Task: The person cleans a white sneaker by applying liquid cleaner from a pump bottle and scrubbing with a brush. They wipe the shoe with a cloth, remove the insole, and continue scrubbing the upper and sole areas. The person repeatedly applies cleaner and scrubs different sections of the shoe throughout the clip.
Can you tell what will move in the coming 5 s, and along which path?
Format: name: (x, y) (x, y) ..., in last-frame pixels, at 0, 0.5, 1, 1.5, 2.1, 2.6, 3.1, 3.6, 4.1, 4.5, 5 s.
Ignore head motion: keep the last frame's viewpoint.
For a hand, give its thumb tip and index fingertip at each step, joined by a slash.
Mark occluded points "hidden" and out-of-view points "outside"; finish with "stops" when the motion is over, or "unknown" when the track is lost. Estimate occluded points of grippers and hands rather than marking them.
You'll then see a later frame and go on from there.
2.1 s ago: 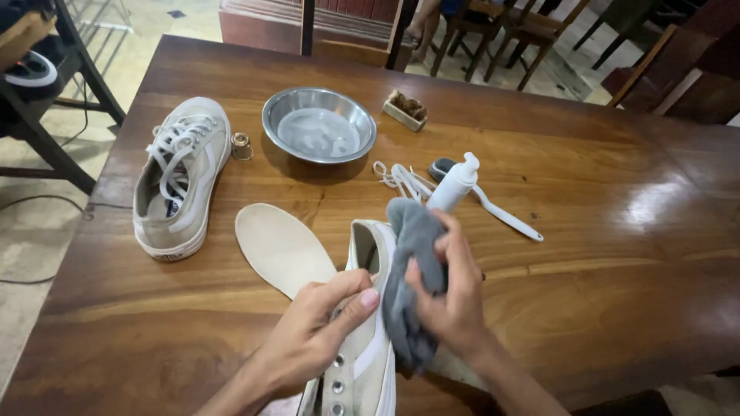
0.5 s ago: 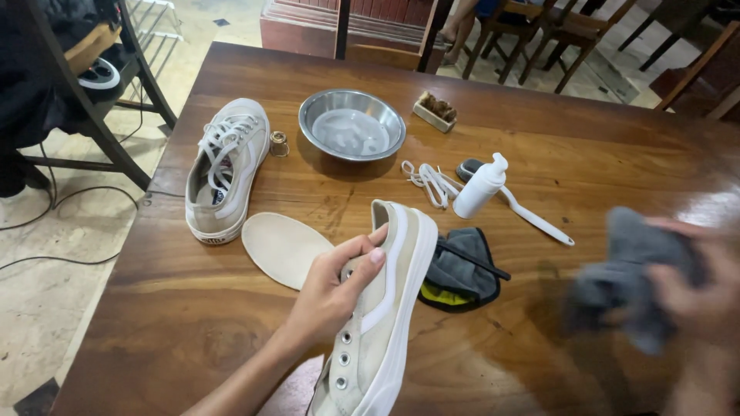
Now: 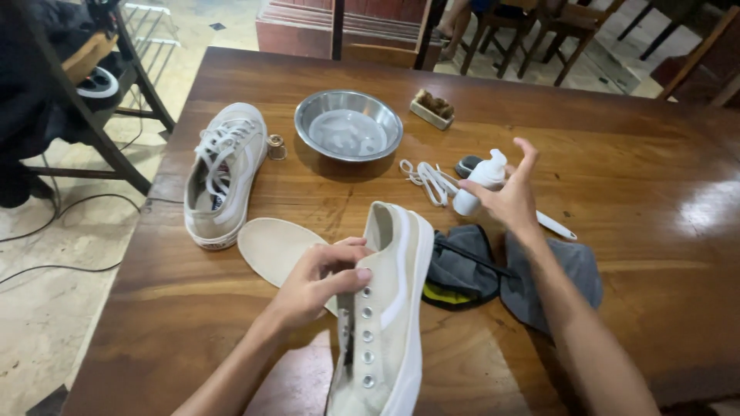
unlaced beige and white sneaker: (384, 314) (361, 314) (355, 323) (351, 324) (360, 316) (372, 305) (368, 297) (362, 284) (357, 303) stops
white pump bottle: (480, 185) (480, 230) (401, 282) (397, 282) (491, 205) (500, 198) stops
white-handled brush with grey head: (526, 208) (526, 208) (526, 208) (526, 208) (526, 208) (526, 208) (540, 201) hidden (392, 258) (364, 269) hidden
left hand: (370, 276)/(362, 293) (342, 260)/(342, 274) (340, 261)/(331, 279) (337, 265)/(337, 280) (339, 271)/(330, 281) (346, 259)/(365, 265) (347, 250)/(365, 235) (341, 228)/(344, 217) (349, 233)/(381, 232) stops
right hand: (463, 182)/(517, 143) (485, 216)/(499, 153) (407, 304)/(361, 271) (403, 300)/(363, 268) (477, 212)/(517, 163) (538, 203)/(530, 184) (519, 205)/(525, 201) (602, 166)/(597, 167) (467, 237)/(432, 220) (446, 243)/(413, 232) (467, 220)/(430, 216)

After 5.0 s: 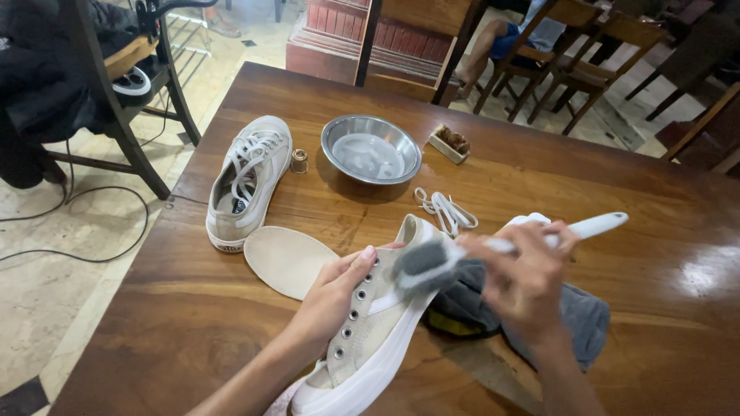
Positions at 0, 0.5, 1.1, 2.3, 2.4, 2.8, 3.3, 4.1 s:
white-handled brush with grey head: (503, 245) (477, 249) (457, 276) (473, 274) (475, 273) (459, 281) (454, 281) (450, 282)
right hand: (487, 250)/(453, 242) (472, 260)/(441, 250) (455, 275)/(421, 278) (456, 285)/(432, 279) (463, 289)/(440, 268) (438, 329)/(432, 287) (451, 312)/(431, 280) (457, 310)/(434, 287)

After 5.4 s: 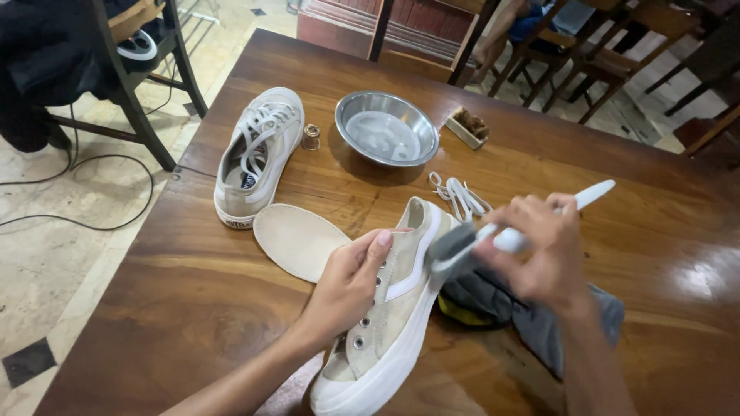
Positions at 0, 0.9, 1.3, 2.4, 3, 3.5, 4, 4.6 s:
white-handled brush with grey head: (509, 235) (477, 218) (489, 221) (458, 260) (483, 239) (485, 222) (486, 228) (494, 237)
left hand: (387, 234)/(413, 234) (391, 242)/(418, 241) (394, 244)/(422, 243) (398, 249)/(424, 249) (404, 253)/(430, 252) (401, 247)/(427, 248) (402, 248)/(426, 246) (409, 253)/(433, 252)
right hand: (474, 251)/(477, 236) (439, 265)/(449, 236) (453, 249)/(461, 242) (423, 283)/(441, 263) (458, 261)/(464, 253) (470, 255)/(468, 240) (458, 256)/(464, 248) (464, 256)/(474, 254)

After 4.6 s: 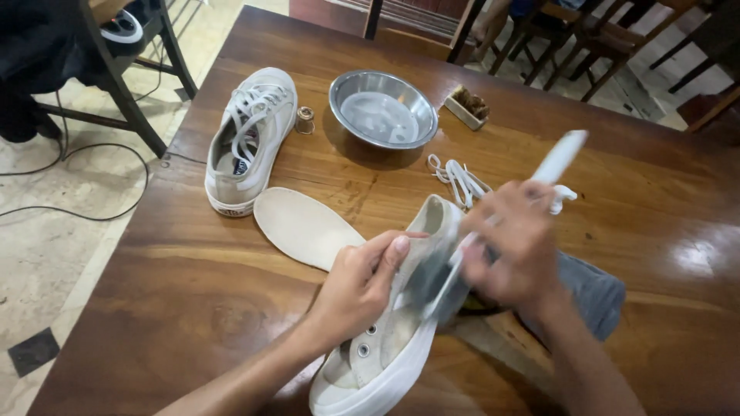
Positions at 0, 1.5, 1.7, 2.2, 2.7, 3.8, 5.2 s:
unlaced beige and white sneaker: (387, 315) (386, 310) (383, 306) (378, 302) (381, 301) (383, 302) (374, 320)
grey cloth: (584, 295) (584, 295) (584, 295) (584, 295) (584, 295) (584, 295) (402, 290)
white-handled brush with grey head: (491, 225) (507, 217) (446, 277) (573, 182) (449, 125) (472, 152) (472, 152)
left hand: (403, 244)/(428, 242) (397, 236)/(423, 236) (403, 237)/(427, 240) (380, 224)/(389, 253) (372, 231)/(379, 260) (377, 225)/(356, 259) (370, 241)/(376, 247)
right hand: (460, 246)/(471, 243) (432, 302)/(451, 241) (412, 364)/(415, 285) (472, 230)/(502, 189) (423, 122)/(423, 108) (507, 234)/(513, 205) (424, 320)/(443, 312)

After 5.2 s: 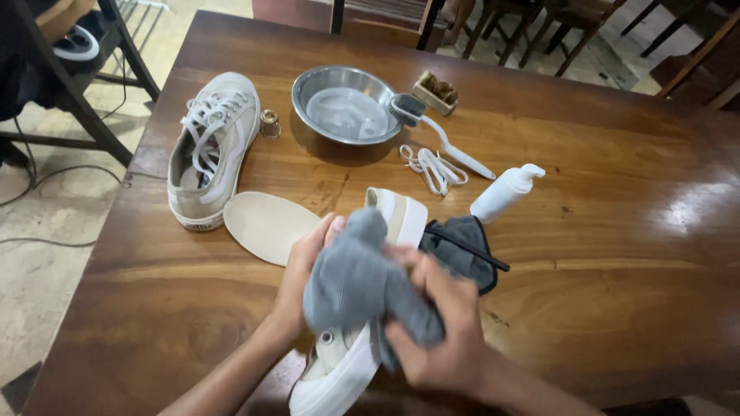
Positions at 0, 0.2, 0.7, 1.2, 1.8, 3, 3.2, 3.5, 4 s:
unlaced beige and white sneaker: (353, 318) (377, 295) (368, 310) (372, 304) (386, 307) (399, 293) (399, 293) (383, 292) (371, 295)
grey cloth: (368, 287) (405, 356) (398, 308) (619, 271) (537, 252) stops
white pump bottle: (503, 193) (503, 193) (503, 193) (503, 193) (503, 193) (497, 220) (488, 229) (466, 238) (452, 241)
left hand: (342, 239)/(350, 244) (364, 233)/(348, 267) (359, 233)/(353, 261) (380, 256)/(384, 241) (375, 262)/(361, 274) (386, 270)/(380, 274) (388, 268)/(370, 276) (368, 257)/(366, 260) (347, 260)/(342, 259)
right hand: (397, 314)/(414, 304) (450, 376)/(458, 349) (431, 348)/(441, 336) (682, 250)/(679, 263) (496, 176)/(538, 154) (459, 217)/(493, 196) (459, 237)/(486, 191) (437, 239)/(463, 199) (428, 239)/(445, 213)

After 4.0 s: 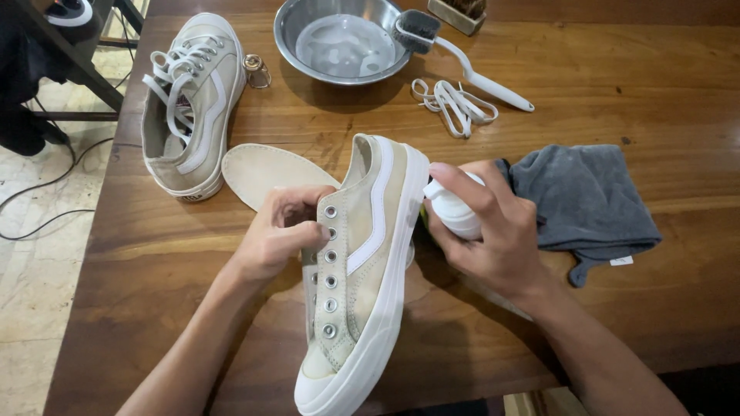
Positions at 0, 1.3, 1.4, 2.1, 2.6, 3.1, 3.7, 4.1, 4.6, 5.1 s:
unlaced beige and white sneaker: (358, 275) (357, 282) (357, 282) (349, 289) (347, 294) (359, 289) (368, 277) (370, 268) (364, 268) (352, 273)
white pump bottle: (456, 206) (432, 223) (429, 229) (406, 272) (403, 254) (435, 205) (589, 100) (598, 86) stops
white-handled brush with grey head: (467, 68) (467, 68) (467, 68) (467, 68) (467, 68) (467, 68) (467, 68) (467, 68) (467, 68) (491, 48)
left hand: (327, 237)/(322, 236) (348, 232)/(350, 199) (348, 225)/(364, 201) (353, 231)/(355, 230) (352, 234)/(354, 234) (356, 239)/(365, 234) (353, 216)/(350, 219) (353, 202)/(350, 212) (351, 206)/(363, 219) (347, 198)/(368, 216)
right hand: (426, 203)/(441, 173) (415, 220)/(406, 206) (425, 223)/(399, 218) (382, 263)/(405, 253) (395, 234)/(375, 246) (428, 204)/(421, 178) (572, 101)/(641, 56) (542, 109)/(555, 122) (470, 69)/(475, 41) (475, 69)/(455, 47)

